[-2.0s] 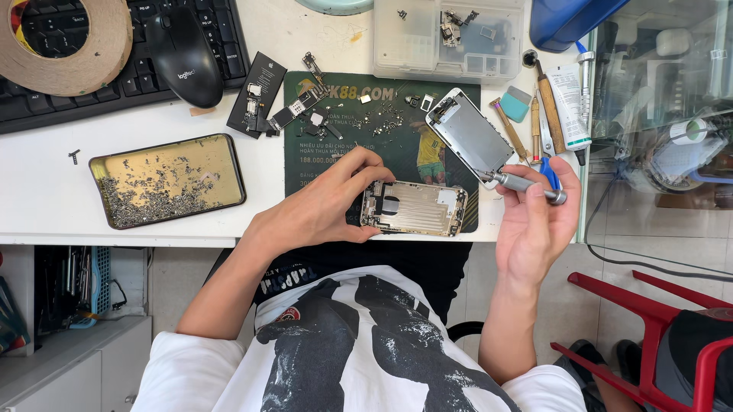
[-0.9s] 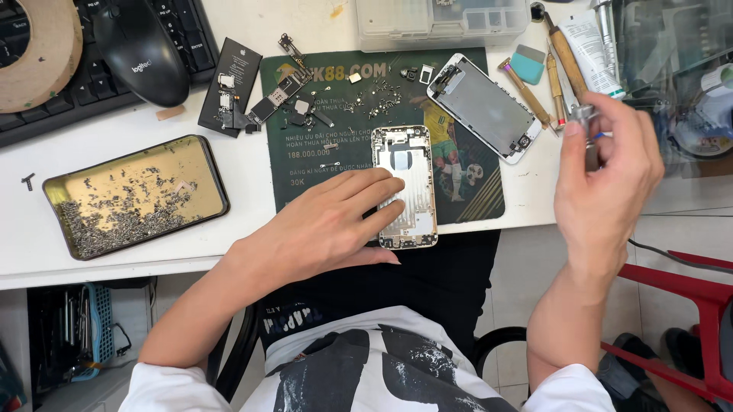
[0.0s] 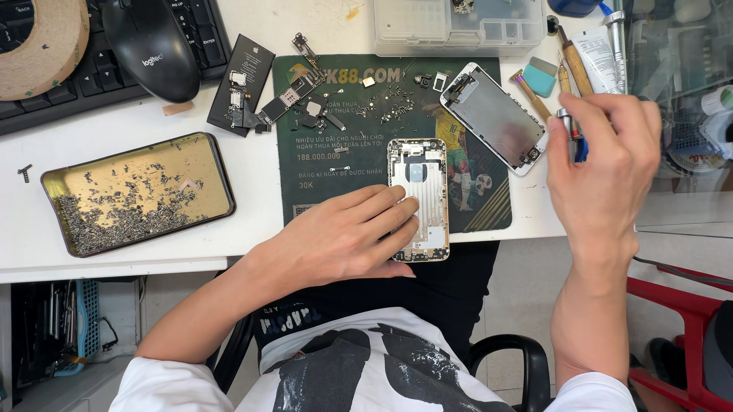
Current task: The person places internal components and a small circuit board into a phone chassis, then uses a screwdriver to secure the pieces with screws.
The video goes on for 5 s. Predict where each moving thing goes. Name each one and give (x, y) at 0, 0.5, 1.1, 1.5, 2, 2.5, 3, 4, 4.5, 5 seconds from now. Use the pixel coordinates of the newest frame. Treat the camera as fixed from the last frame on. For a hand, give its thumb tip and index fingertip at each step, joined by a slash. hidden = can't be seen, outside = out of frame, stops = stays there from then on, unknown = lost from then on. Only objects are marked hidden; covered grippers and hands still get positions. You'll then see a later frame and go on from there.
left hand: (417, 269)/(407, 221) (415, 266)/(391, 219) (341, 162)/(338, 154) (338, 150)/(334, 149) (272, 143)/(285, 123) (345, 157)/(332, 156) (394, 213)/(368, 220) (394, 202)/(369, 207) (394, 201)/(371, 206) (395, 193)/(374, 198)
right hand: (552, 118)/(556, 101) (604, 76)/(596, 57) (367, 84)/(362, 84) (368, 85)/(365, 85) (411, 39)/(406, 48) (391, 63)/(390, 59) (439, 71)/(439, 74) (440, 75)/(433, 86) (418, 92)/(420, 79) (427, 85)/(424, 84)

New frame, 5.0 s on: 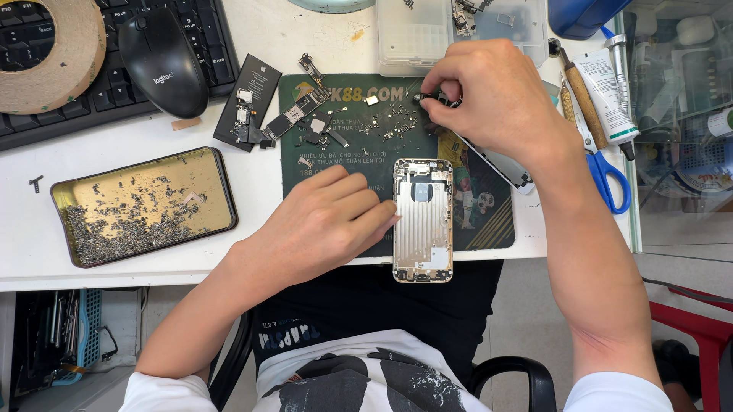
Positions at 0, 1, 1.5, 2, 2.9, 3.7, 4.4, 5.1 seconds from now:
small black camera module: (420, 97) (428, 185) (445, 195) (438, 167) (436, 165) (436, 168) (434, 167) (440, 164)
left hand: (397, 210)/(375, 214) (415, 191)/(419, 198) (434, 199)/(437, 206) (414, 188)/(419, 163) (402, 186)/(421, 171) (413, 190)/(424, 174) (415, 193)/(423, 174) (412, 186)/(429, 167)
right hand: (430, 103)/(427, 103) (443, 193)/(441, 181) (449, 195)/(448, 185) (444, 163)/(444, 160) (446, 160)/(443, 163) (456, 160)/(456, 174) (457, 189)/(446, 170) (458, 174)/(443, 164)

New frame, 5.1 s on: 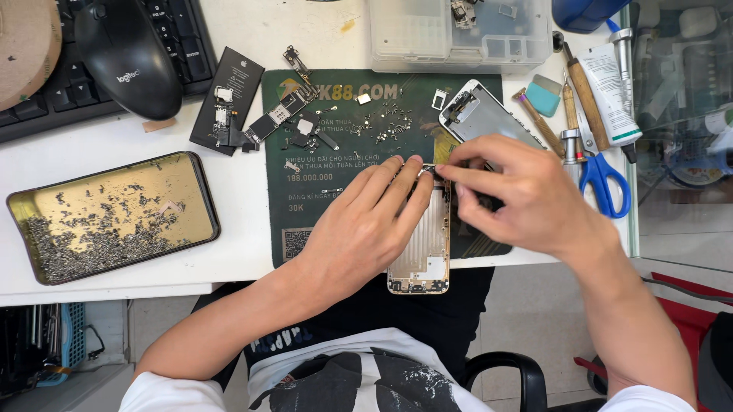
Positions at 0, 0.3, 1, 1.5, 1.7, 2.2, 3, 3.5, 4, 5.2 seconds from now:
small silver metal cover bracket: (364, 98) (364, 98) (404, 139) (434, 170) (435, 169) (440, 170) (443, 170) (438, 168) stops
left hand: (405, 195)/(423, 175) (402, 197)/(415, 176) (398, 194)/(414, 178) (399, 195)/(415, 177) (401, 195)/(414, 175) (405, 193)/(429, 169) (396, 192)/(430, 164) (402, 190)/(425, 165) (405, 189)/(424, 167) (421, 194)/(424, 169)
right hand: (454, 181)/(438, 171) (382, 101)/(382, 105) (455, 126)/(449, 137) (438, 167)/(437, 171) (440, 170)/(436, 172) (450, 172)/(443, 173) (450, 172)/(447, 172) (446, 166)/(441, 170) stops

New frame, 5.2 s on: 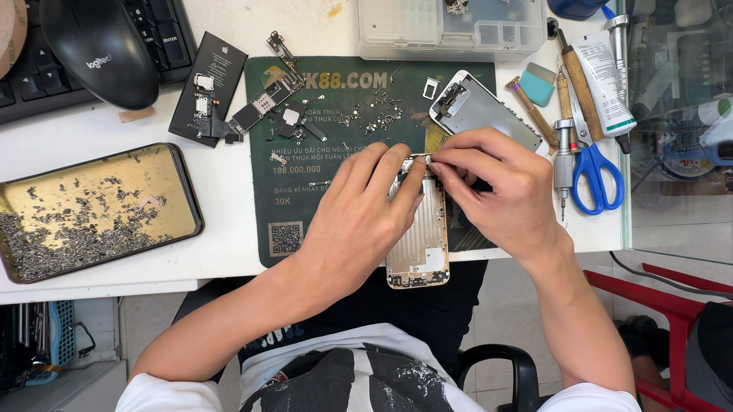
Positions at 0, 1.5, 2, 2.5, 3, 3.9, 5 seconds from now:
left hand: (414, 186)/(417, 160) (423, 189)/(426, 165) (427, 181)/(430, 160) (428, 182)/(430, 161) (427, 182)/(430, 159) (428, 185)/(431, 164) (432, 185)/(434, 165)
right hand: (435, 159)/(434, 161) (582, 259)/(576, 254) (551, 234)/(547, 236) (525, 239)/(521, 244) (517, 242)/(513, 249) (512, 237)/(507, 248) (529, 215)/(527, 223)

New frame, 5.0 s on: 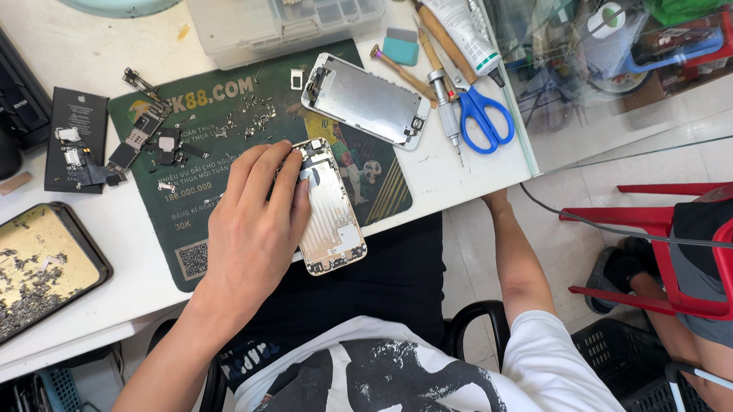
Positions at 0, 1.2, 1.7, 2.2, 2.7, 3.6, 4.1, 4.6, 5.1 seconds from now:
left hand: (303, 176)/(299, 157) (309, 182)/(305, 163) (308, 176)/(305, 157) (308, 178)/(304, 156) (309, 177)/(305, 156) (307, 183)/(300, 162) (308, 234)/(292, 194) (273, 232)/(260, 218) (70, 181)/(39, 176)
right hand: (479, 174)/(480, 183) (475, 190)/(484, 189) (470, 196)/(479, 194) (464, 214)/(472, 211) (474, 232)/(480, 227) (485, 234)/(489, 227) (456, 256)/(449, 239) (305, 84)/(299, 73) (200, 5)/(240, 15)

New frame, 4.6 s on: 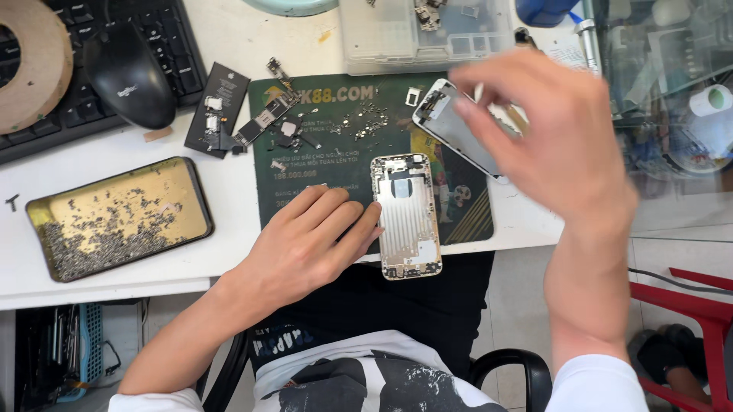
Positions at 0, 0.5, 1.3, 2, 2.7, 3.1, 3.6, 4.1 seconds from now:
black flex cable with silver connectors: (213, 124) (213, 124) (213, 124) (213, 124) (213, 124) (213, 124) (229, 127) (229, 145)
phone logic board: (266, 118) (266, 118) (266, 118) (266, 118) (266, 118) (266, 118) (266, 118) (278, 109)
left hand: (381, 224)/(372, 208) (226, 136)/(209, 125) (248, 152)/(241, 147) (266, 158)/(270, 159) (236, 160)/(222, 154) (227, 129)/(195, 99) (199, 131)/(207, 123) (229, 120)/(212, 132)
right hand: (455, 100)/(454, 89) (385, 13)/(415, 29) (353, 54)/(350, 66) (362, 51)/(362, 65) (375, 52)/(369, 55) unknown

